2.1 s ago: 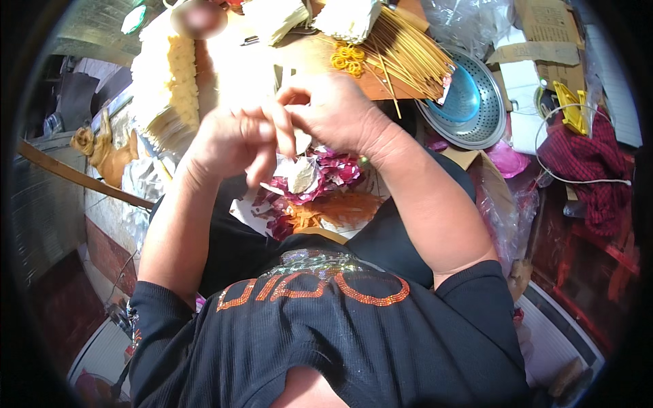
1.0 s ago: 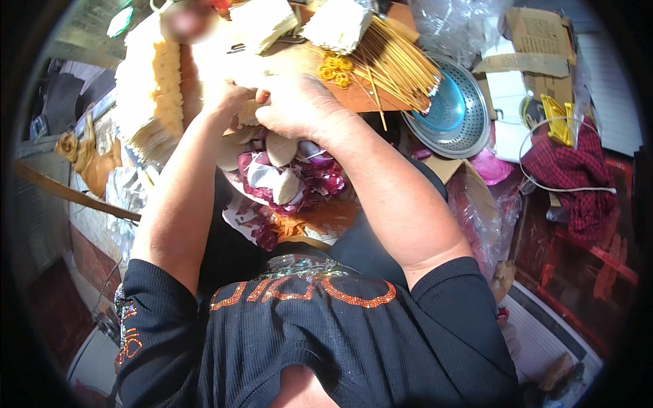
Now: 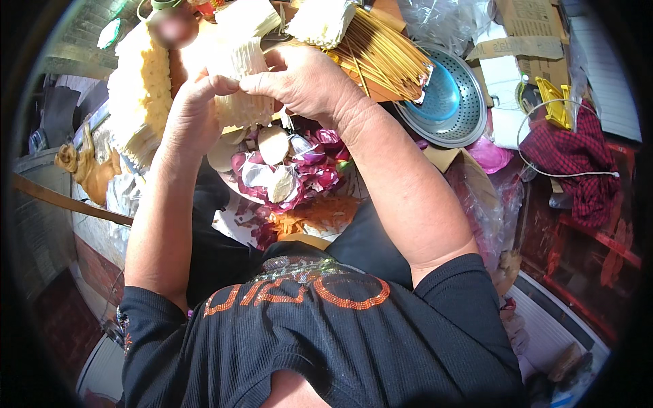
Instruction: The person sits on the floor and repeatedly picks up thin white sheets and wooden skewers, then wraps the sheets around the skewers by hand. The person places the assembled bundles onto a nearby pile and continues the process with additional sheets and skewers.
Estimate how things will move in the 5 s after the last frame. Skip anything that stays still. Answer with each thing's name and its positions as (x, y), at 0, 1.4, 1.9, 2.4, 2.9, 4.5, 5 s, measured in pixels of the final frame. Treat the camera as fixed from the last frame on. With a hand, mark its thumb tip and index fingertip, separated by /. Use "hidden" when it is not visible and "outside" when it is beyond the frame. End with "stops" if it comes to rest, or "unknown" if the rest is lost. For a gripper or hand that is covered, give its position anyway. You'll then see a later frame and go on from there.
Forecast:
white enoki mushroom bunch: (243, 84) (281, 94) (284, 94) (266, 110) (253, 124) (190, 105) (163, 114)
small white enoki mushroom bunch: hidden (213, 91) (207, 85) (202, 113) stops
left hand: (228, 81)/(242, 54) (216, 93)/(216, 76) (236, 91)/(218, 70) (270, 86)/(278, 76) (266, 86)/(280, 90) (181, 83)/(193, 80) (146, 94)/(162, 89)
right hand: (243, 86)/(247, 76) (268, 98)/(282, 82) (272, 98)/(287, 83) (267, 107)/(273, 88) (257, 85)/(265, 70) (235, 81)/(244, 70) (246, 98)/(256, 89)

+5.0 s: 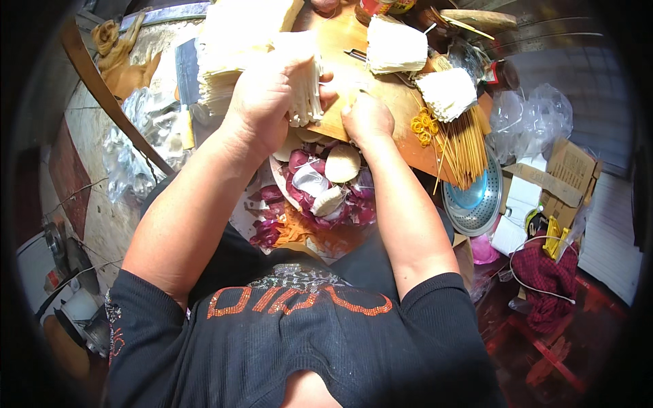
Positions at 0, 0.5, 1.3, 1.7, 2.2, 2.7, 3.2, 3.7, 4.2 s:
white enoki mushroom bunch: (301, 80) (331, 101) (345, 89) (342, 83) (331, 80) (335, 84) (368, 131) (385, 135) (384, 135)
thin cluster of enoki stems: (365, 128) (365, 128) (365, 128) (365, 128) (365, 126) (372, 125) (390, 135) hidden hidden
thin sprig of enoki stems: (381, 153) (381, 153) (382, 142) (376, 139) (371, 126) (375, 125) hidden hidden hidden
left hand: (305, 48)/(311, 52) (341, 78)/(343, 82) (358, 70)/(355, 71) (356, 60)/(357, 63) (346, 60)/(352, 64) (354, 69)/(353, 69) (377, 123)/(379, 122) (398, 130)/(398, 127) (391, 129)/(390, 128)
right hand: (345, 108)/(355, 105) (368, 112)/(370, 120) (394, 126)/(399, 131) (373, 135)/(386, 136) (369, 117)/(384, 127) (366, 118)/(376, 121) (377, 135)/(381, 133) (394, 141)/(394, 138) (396, 144)/(390, 144)

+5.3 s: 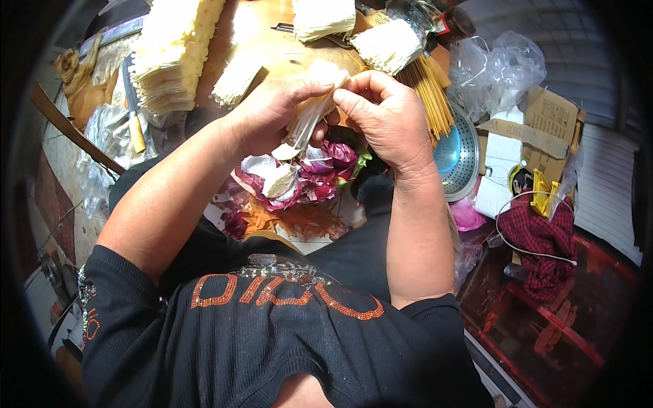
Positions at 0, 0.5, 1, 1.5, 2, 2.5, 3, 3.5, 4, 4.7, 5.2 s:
white enoki mushroom bunch: (314, 107) (310, 110) (308, 107) (309, 113) (313, 117) (318, 123) (315, 128) (304, 149) (310, 145) (313, 134) (309, 140)
left hand: (332, 78)/(342, 96) (335, 87)/(338, 102) (323, 73)/(337, 94) (331, 85)/(340, 104) (339, 100)/(341, 115) (347, 115)/(348, 129) (343, 122)/(348, 127) (321, 131)/(342, 151) (350, 142)/(339, 154) (342, 132)/(333, 146) (343, 138)/(342, 152)
right hand: (340, 95)/(343, 97) (340, 102)/(340, 96) (343, 96)/(344, 90) (346, 99)/(344, 94) (345, 101)/(350, 79) (342, 103)/(334, 84) (336, 100)/(333, 91) (334, 124)/(325, 110) (341, 122)/(328, 103) (327, 109)/(323, 96) (331, 111)/(327, 103)

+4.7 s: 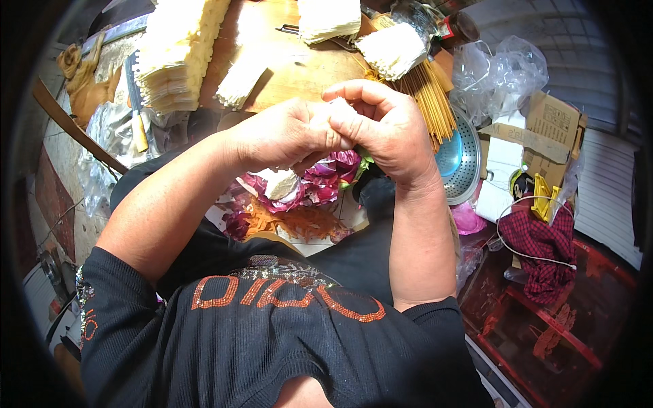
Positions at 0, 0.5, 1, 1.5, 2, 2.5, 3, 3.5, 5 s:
white enoki mushroom bunch: (318, 138) (315, 143) (309, 141) (276, 82) (221, 60) (249, 89) (261, 96) (268, 86) (322, 99)
left hand: (348, 136)/(338, 149) (349, 142)/(347, 156) (340, 143)/(330, 155) (301, 86)/(291, 94) (241, 56)/(227, 54) (250, 82)/(243, 79) (270, 83)/(255, 84) (275, 73)/(265, 66) (357, 93)/(354, 86)
right hand: (334, 113)/(329, 99) (337, 115)/(333, 106) (332, 117)/(333, 115) (337, 100)/(337, 107) (294, 117)/(292, 115) (261, 93)/(263, 98) (273, 89)/(275, 98) (294, 82)/(298, 90) (347, 114)/(342, 109)

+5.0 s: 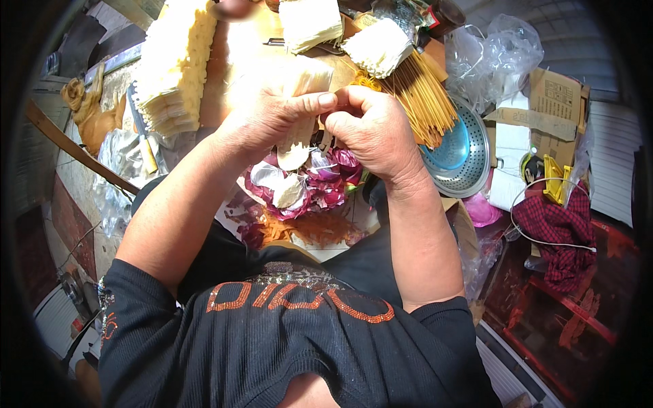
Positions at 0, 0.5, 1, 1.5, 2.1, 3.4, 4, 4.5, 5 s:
white enoki mushroom bunch: (303, 107) (277, 103) (291, 108) (296, 116) (297, 116) (303, 122) (302, 121) (302, 125) (305, 115)
loose white enoki strip: (329, 120) (361, 93) (318, 68) stops
left hand: (334, 96)/(334, 89) (305, 96)/(300, 99) (314, 92)/(315, 93) (322, 129)/(321, 123) (317, 134)/(318, 124) (323, 108)/(327, 123) (322, 104)/(323, 119) (324, 117)/(330, 124) (321, 121)/(324, 126)
right hand: (330, 118)/(327, 114) (364, 101)/(366, 103) (313, 109)/(314, 100) (317, 113)/(322, 108) (315, 110)/(315, 110) (329, 107)/(325, 80) (332, 104)/(334, 76) (327, 107)/(326, 86) (324, 110)/(320, 90)

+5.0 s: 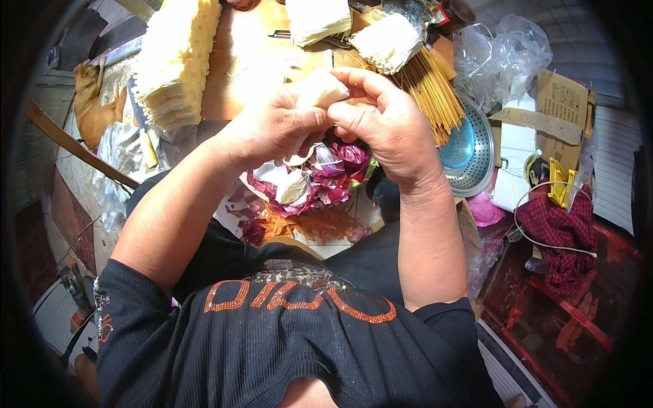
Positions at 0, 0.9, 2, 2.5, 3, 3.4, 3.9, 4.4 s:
white enoki mushroom bunch: (314, 110) (327, 125) (299, 104) (296, 101) (302, 108) (293, 90) (276, 83) (304, 85)
yellow rubber band: hidden hidden hidden hidden hidden (339, 105) (316, 98) (337, 98)
left hand: (330, 116)/(333, 122) (342, 144)/(339, 139) (319, 97)/(317, 110) (315, 88)/(315, 104) (316, 95)/(316, 112) (300, 77)/(313, 84) (293, 69)/(301, 75) (326, 113)/(325, 119)
right hand: (334, 106)/(330, 84) (324, 119)/(329, 102) (339, 100)/(325, 97) (340, 109)/(337, 98) (347, 107)/(344, 109) (354, 102)/(338, 113) (325, 111)/(295, 107) (327, 101)/(346, 62)

